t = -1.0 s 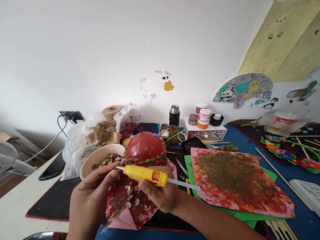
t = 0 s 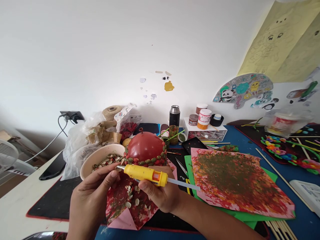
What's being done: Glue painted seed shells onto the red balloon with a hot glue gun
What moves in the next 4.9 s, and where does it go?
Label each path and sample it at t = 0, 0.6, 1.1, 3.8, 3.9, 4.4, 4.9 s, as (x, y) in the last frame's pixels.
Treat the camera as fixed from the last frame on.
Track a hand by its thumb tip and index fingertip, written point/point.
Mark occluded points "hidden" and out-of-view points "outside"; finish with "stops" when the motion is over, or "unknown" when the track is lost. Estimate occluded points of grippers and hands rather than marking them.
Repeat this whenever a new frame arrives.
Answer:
yellow hot glue gun: (146, 175) (146, 174) (146, 174) (117, 227) stops
painted seed shell: (118, 169) (116, 169) (115, 169) (92, 152) (109, 153) (127, 154) (128, 153)
left hand: (117, 169)/(114, 166) (114, 170)/(111, 166) (113, 169)/(110, 167) (97, 154)/(97, 151) (106, 155)/(107, 154) (123, 155)/(126, 154) (123, 153)/(128, 152)
right hand: (139, 185)/(143, 192) (138, 185)/(146, 191) (139, 184)/(142, 191) outside/(125, 227) outside/(123, 228) outside/(116, 232) outside/(119, 231)

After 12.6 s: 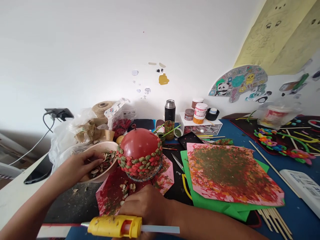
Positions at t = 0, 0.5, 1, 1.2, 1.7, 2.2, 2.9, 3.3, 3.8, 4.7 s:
yellow hot glue gun: (115, 226) (120, 221) (121, 217) (125, 206) (144, 174) (144, 170) (145, 166) (144, 167) (141, 169) (137, 172)
painted seed shell: hidden hidden (102, 159) (106, 161) (119, 176) (129, 176) (130, 174) (131, 175) (129, 179) hidden
left hand: (106, 159)/(102, 160) (104, 158)/(105, 156) (106, 159)/(107, 157) (107, 163)/(108, 160) (118, 180)/(119, 172) (128, 176)/(125, 172) (127, 176)/(126, 170) (128, 180)/(125, 174) (126, 183)/(123, 177) (126, 185)/(130, 182)
right hand: outside/(118, 218) outside/(123, 221) outside/(122, 219) outside/(122, 212) (134, 186)/(132, 187) (132, 176)/(127, 177) (130, 173)/(129, 177) (130, 172)/(128, 175) (128, 175)/(127, 176) (131, 180)/(136, 184)

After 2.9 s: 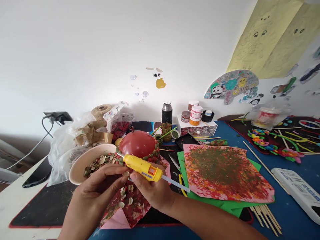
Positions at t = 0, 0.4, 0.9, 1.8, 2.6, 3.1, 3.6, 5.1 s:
yellow hot glue gun: (142, 167) (141, 168) (138, 170) (134, 173) (134, 173) (135, 173) (134, 174) (133, 176)
painted seed shell: (128, 175) (128, 176) (127, 180) hidden hidden hidden hidden (122, 187)
left hand: (125, 177)/(124, 171) (125, 180)/(123, 175) (124, 183)/(121, 178) (124, 185)/(128, 182) (123, 187)/(128, 183) (123, 183)/(126, 182) (122, 186)/(125, 183) (121, 186)/(118, 184)
right hand: (127, 173)/(126, 177) (127, 173)/(125, 176) (126, 176)/(125, 177) (128, 181)/(133, 184) (129, 182)/(133, 183) (127, 182)/(132, 182) (126, 183)/(130, 183) (125, 187)/(132, 185)

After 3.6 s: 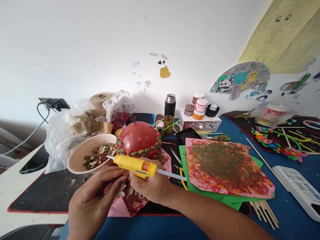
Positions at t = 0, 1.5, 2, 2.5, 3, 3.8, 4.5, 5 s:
painted seed shell: hidden (122, 177) (111, 175) (111, 175) (104, 160) (110, 156) stops
left hand: (123, 177)/(125, 174) (122, 177)/(118, 175) (109, 177)/(106, 172) (110, 175)/(107, 172) (102, 162)/(97, 159) (111, 159)/(103, 155) (111, 159)/(104, 155) (111, 160)/(104, 158)
right hand: (127, 174)/(131, 174) (126, 178)/(133, 176) (123, 179)/(132, 178) (120, 179)/(125, 178) (124, 178)/(128, 184) (128, 170)/(135, 180) (129, 171)/(138, 178) (127, 170)/(138, 179)

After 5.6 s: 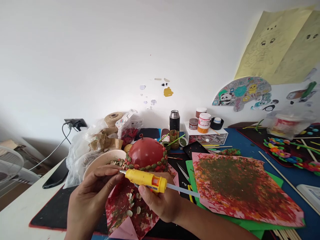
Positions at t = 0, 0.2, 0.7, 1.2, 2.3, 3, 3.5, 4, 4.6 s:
yellow hot glue gun: (146, 180) (147, 179) (147, 179) (147, 179) (146, 180) (144, 181) (139, 187) (120, 232) (119, 236)
painted seed shell: (122, 172) (121, 171) (120, 171) (118, 171) (117, 172) (117, 171) (106, 168) (95, 160) (131, 162)
left hand: (122, 174)/(117, 173) (121, 174)/(115, 173) (121, 174)/(114, 173) (119, 174)/(112, 171) (118, 174)/(111, 173) (120, 172)/(111, 173) (102, 167)/(93, 169) (102, 162)/(97, 163) (127, 163)/(130, 164)
right hand: (136, 186)/(146, 196) (136, 186)/(145, 196) (136, 184)/(144, 194) (137, 185)/(147, 195) (137, 187)/(145, 196) (136, 188)/(145, 197) (129, 199)/(141, 204) outside/(127, 234) outside

